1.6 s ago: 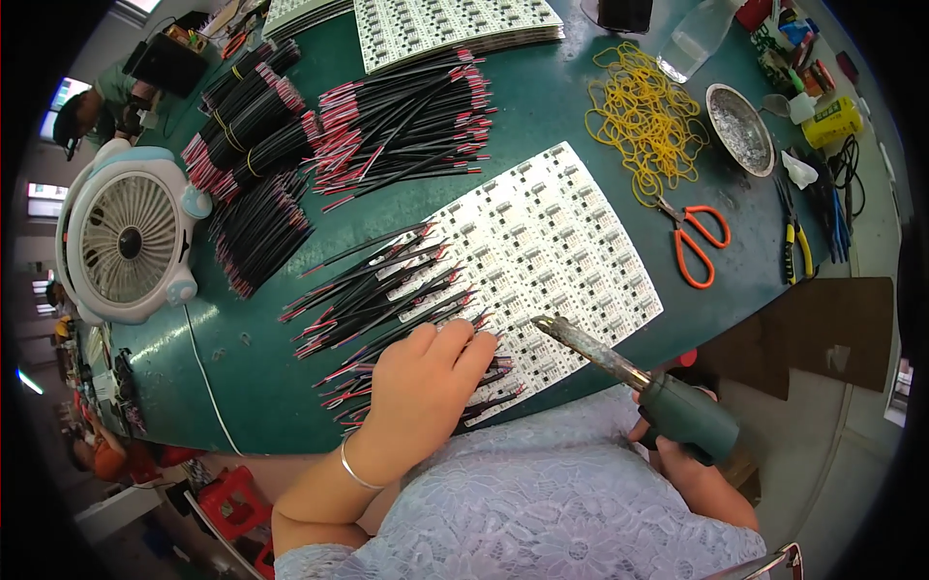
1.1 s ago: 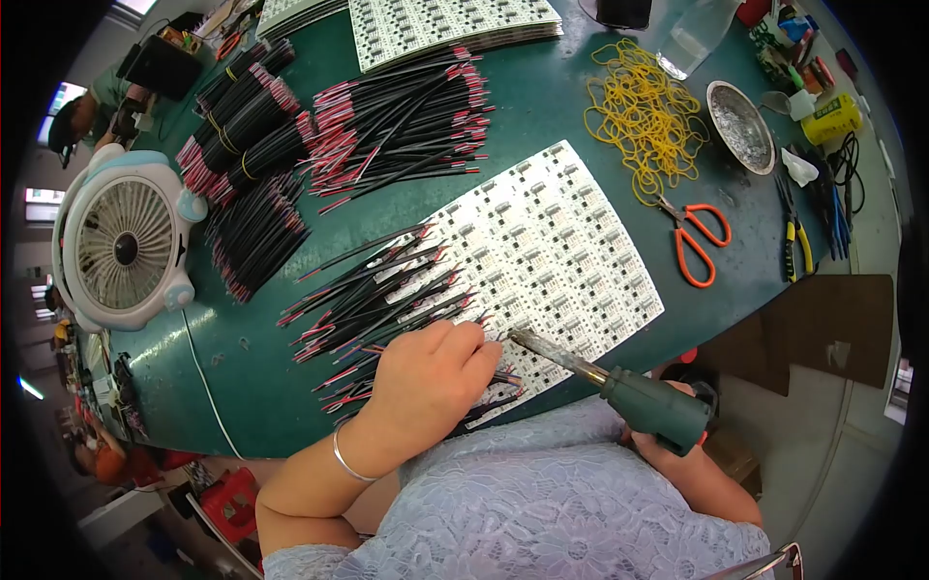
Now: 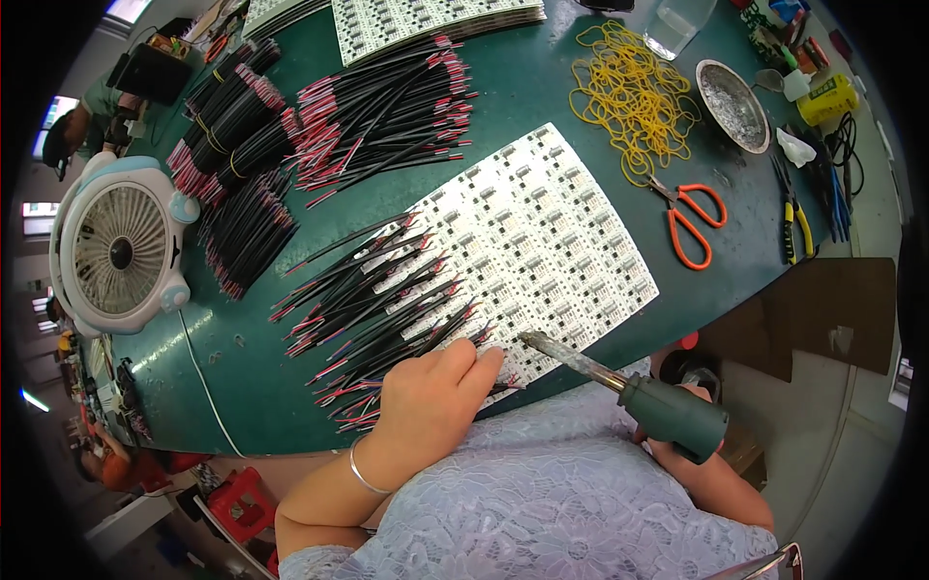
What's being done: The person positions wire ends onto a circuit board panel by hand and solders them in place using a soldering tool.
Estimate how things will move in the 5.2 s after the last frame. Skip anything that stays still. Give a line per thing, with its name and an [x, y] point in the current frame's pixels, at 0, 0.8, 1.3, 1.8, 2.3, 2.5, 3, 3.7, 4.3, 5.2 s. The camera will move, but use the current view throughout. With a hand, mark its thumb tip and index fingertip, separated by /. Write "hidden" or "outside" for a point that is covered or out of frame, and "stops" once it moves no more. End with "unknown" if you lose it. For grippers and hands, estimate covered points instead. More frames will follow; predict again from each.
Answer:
green soldering gun: [660, 409] [650, 415] [647, 408] [660, 409] [650, 410] [645, 409] [670, 409] [640, 406] [838, 242] [674, 439]
left hand: [474, 386]/[491, 359] [482, 372]/[496, 349] [480, 376]/[498, 354] [484, 374]/[497, 352] [480, 379]/[496, 353] [479, 378]/[497, 354] [482, 376]/[497, 356] [477, 379]/[493, 356] [483, 379]/[499, 358] [497, 396]/[503, 375]
right hand: [643, 430]/[639, 421] [638, 433]/[631, 418] [631, 439]/[628, 421] [637, 432]/[633, 413] [632, 439]/[628, 420] [631, 439]/[628, 420] [648, 427]/[639, 412] [631, 427]/[627, 407] [811, 237]/[808, 216] [638, 451]/[637, 438]

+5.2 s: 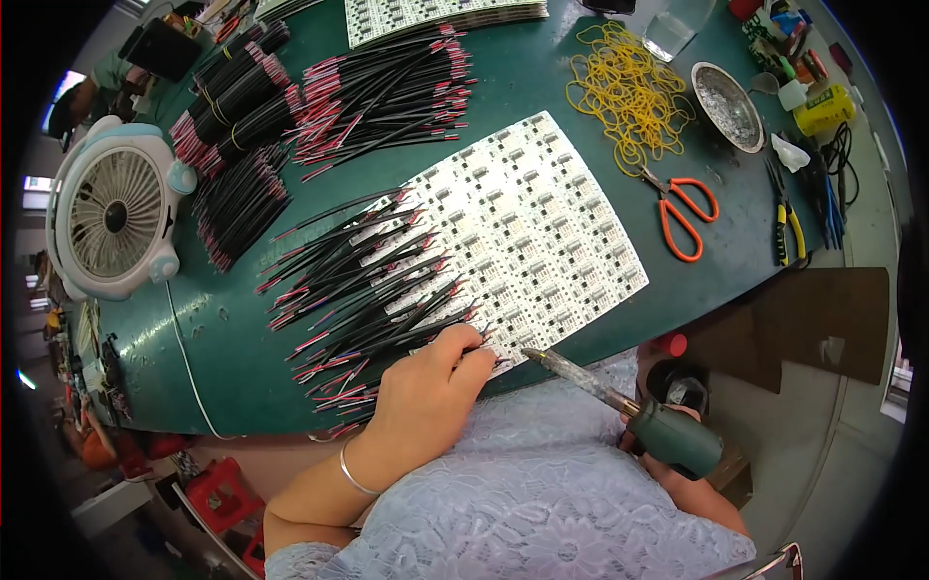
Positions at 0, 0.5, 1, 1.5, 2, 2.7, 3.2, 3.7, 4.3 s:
green soldering gun: [665, 431] [649, 422] [641, 422] [669, 415] [646, 418] [659, 424] [648, 422] [645, 427] [697, 183]
left hand: [484, 378]/[491, 355] [478, 373]/[494, 356] [482, 373]/[492, 359] [481, 372]/[493, 359] [481, 373]/[496, 357] [483, 371]/[496, 357] [484, 375]/[497, 362] [485, 375]/[495, 363] [509, 384]/[515, 324]
right hand: [629, 442]/[627, 430] [620, 433]/[614, 420] [615, 432]/[613, 420] [641, 442]/[643, 420] [626, 442]/[625, 427] [637, 446]/[634, 430] [627, 448]/[628, 432] [630, 454]/[628, 436] [705, 215]/[670, 181]

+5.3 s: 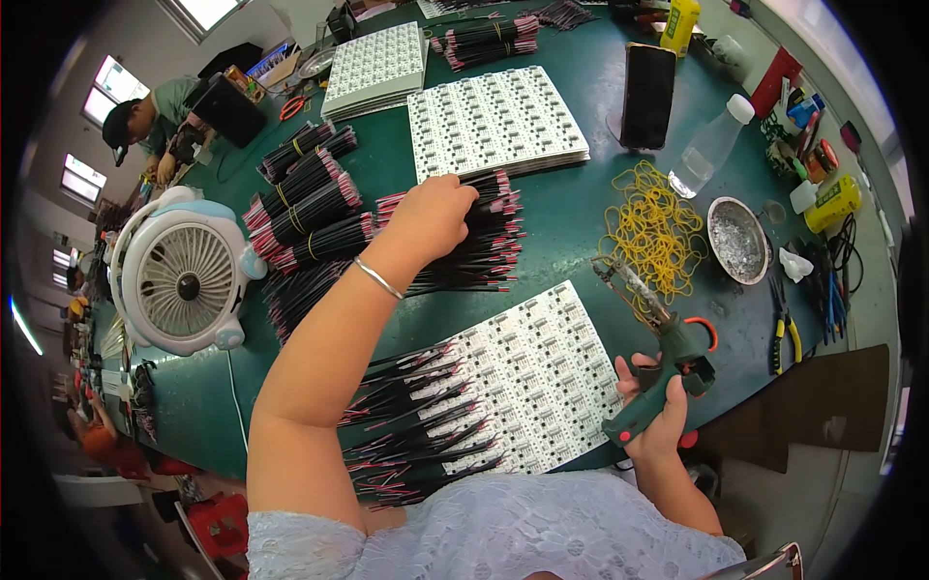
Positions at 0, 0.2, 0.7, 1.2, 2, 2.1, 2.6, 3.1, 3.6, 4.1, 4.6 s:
green soldering gun: [678, 352] [677, 350] [674, 352] [676, 354] [635, 376] [647, 380] [618, 393] [611, 402] [615, 391] [609, 400] [635, 384]
handful of black wires with red and white tips: [443, 200] [442, 204] [340, 266] [326, 272] [400, 369] [393, 360] [427, 373] stops
left hand: [458, 227]/[468, 198] [464, 206]/[461, 194] [345, 247]/[345, 238] [337, 249]/[329, 221] [443, 369]/[455, 346] [443, 364]/[456, 335] [464, 370]/[477, 348] stops
right hand: [679, 374]/[656, 351] [680, 372]/[655, 352] [674, 372]/[652, 353] [678, 375]/[659, 353] [612, 408]/[601, 382] [613, 405]/[603, 389] [595, 419]/[596, 390] [595, 425]/[597, 398] [595, 413]/[591, 390] [600, 418]/[593, 397] [612, 416]/[604, 397]

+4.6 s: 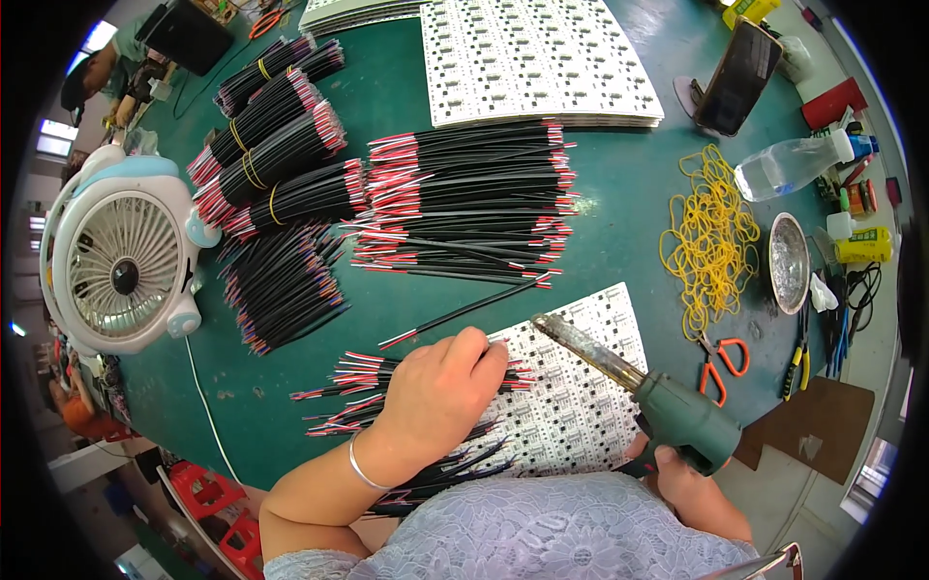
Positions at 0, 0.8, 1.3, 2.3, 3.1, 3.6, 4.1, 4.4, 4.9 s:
green soldering gun: [675, 413] [657, 423] [650, 422] [673, 434] [661, 439] [665, 436] [675, 433] [657, 440] [645, 442]
handful of black wires with red and white tips: [433, 376] [432, 371] [431, 364] [435, 412] [432, 407] [411, 416] [424, 406] [434, 412] [433, 409]
left hand: [481, 374]/[496, 351] [480, 371]/[497, 353] [482, 370]/[496, 354] [480, 410]/[505, 381] [467, 402]/[499, 382] [467, 404]/[474, 385] [488, 407]/[499, 383] [485, 400]/[504, 377] [487, 395]/[504, 376]
right hand: [644, 445]/[639, 422] [630, 452]/[627, 426] [628, 457]/[628, 426] [643, 459]/[637, 436] [627, 478]/[653, 422] [643, 458]/[637, 442] [652, 455]/[645, 432] [636, 464]/[639, 435] [630, 459]/[629, 442]

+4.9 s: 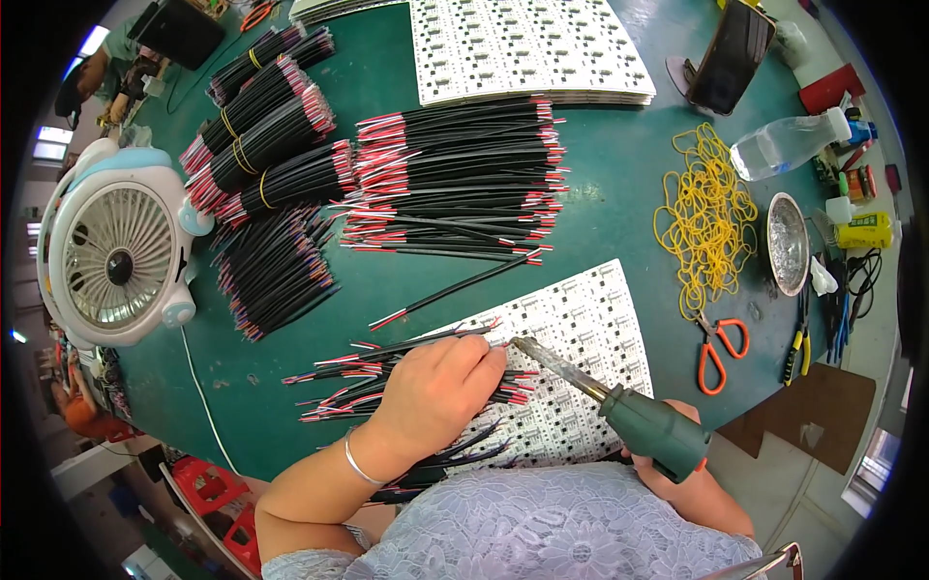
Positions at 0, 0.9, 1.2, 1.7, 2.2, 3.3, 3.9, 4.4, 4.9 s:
green soldering gun: [643, 425] [645, 427] [658, 430] [649, 428] [660, 429] [653, 450] [642, 446] [657, 452] [651, 448]
handful of black wires with red and white tips: [425, 391] [425, 390] [426, 390] [425, 390] [424, 391] [423, 410] [422, 406] stops
left hand: [480, 377]/[497, 357] [481, 376]/[499, 357] [482, 376]/[499, 355] [482, 379]/[498, 359] [482, 377]/[498, 360] [486, 401]/[505, 375] stops
right hand: [628, 442]/[627, 425] [630, 451]/[631, 422] [633, 454]/[634, 426] [626, 460]/[626, 439] [628, 462]/[629, 434] [629, 473]/[630, 452] [626, 465]/[627, 455] [637, 458]/[636, 446] [628, 465]/[630, 451]

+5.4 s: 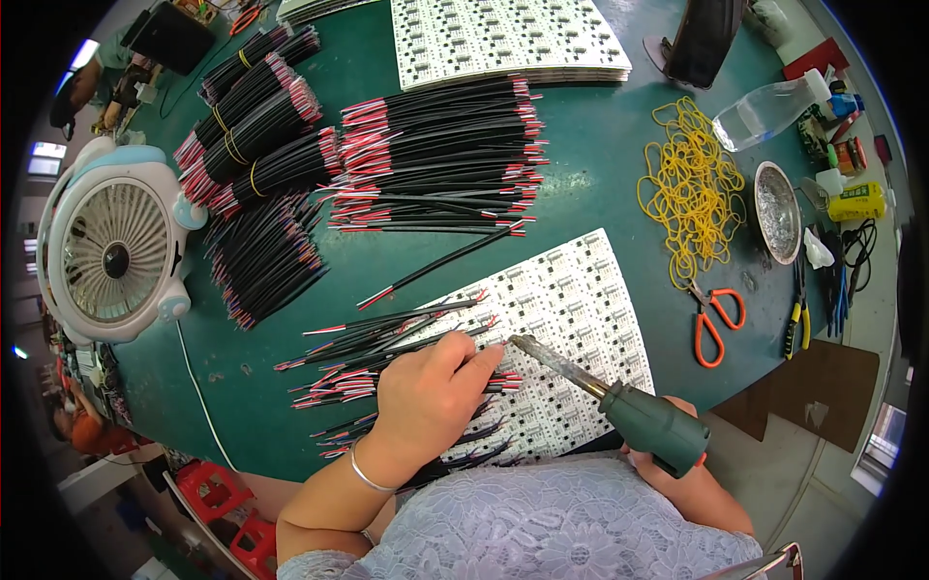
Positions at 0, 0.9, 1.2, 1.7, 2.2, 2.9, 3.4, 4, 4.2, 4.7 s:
green soldering gun: [643, 422] [648, 421] [643, 421] [653, 425] [642, 427] [704, 406] [664, 431] [646, 437] [645, 437] [654, 439]
handful of black wires with red and white tips: [412, 384] [415, 384] [413, 383] [413, 380] [413, 383] [404, 398] [422, 399] stops
left hand: [468, 392]/[494, 353] [483, 377]/[502, 355] [483, 376]/[501, 356] [477, 372]/[501, 356] [482, 374]/[499, 358] [468, 398]/[490, 377] [486, 397]/[494, 380] [493, 397]/[504, 375] stops
right hand: [629, 437]/[624, 426] [632, 438]/[631, 416] [627, 441]/[624, 425] [633, 442]/[630, 423] [626, 448]/[623, 426] [677, 437]/[669, 384] [642, 449]/[635, 441] [628, 454]/[627, 444] [628, 453]/[626, 444] [626, 459]/[631, 435]

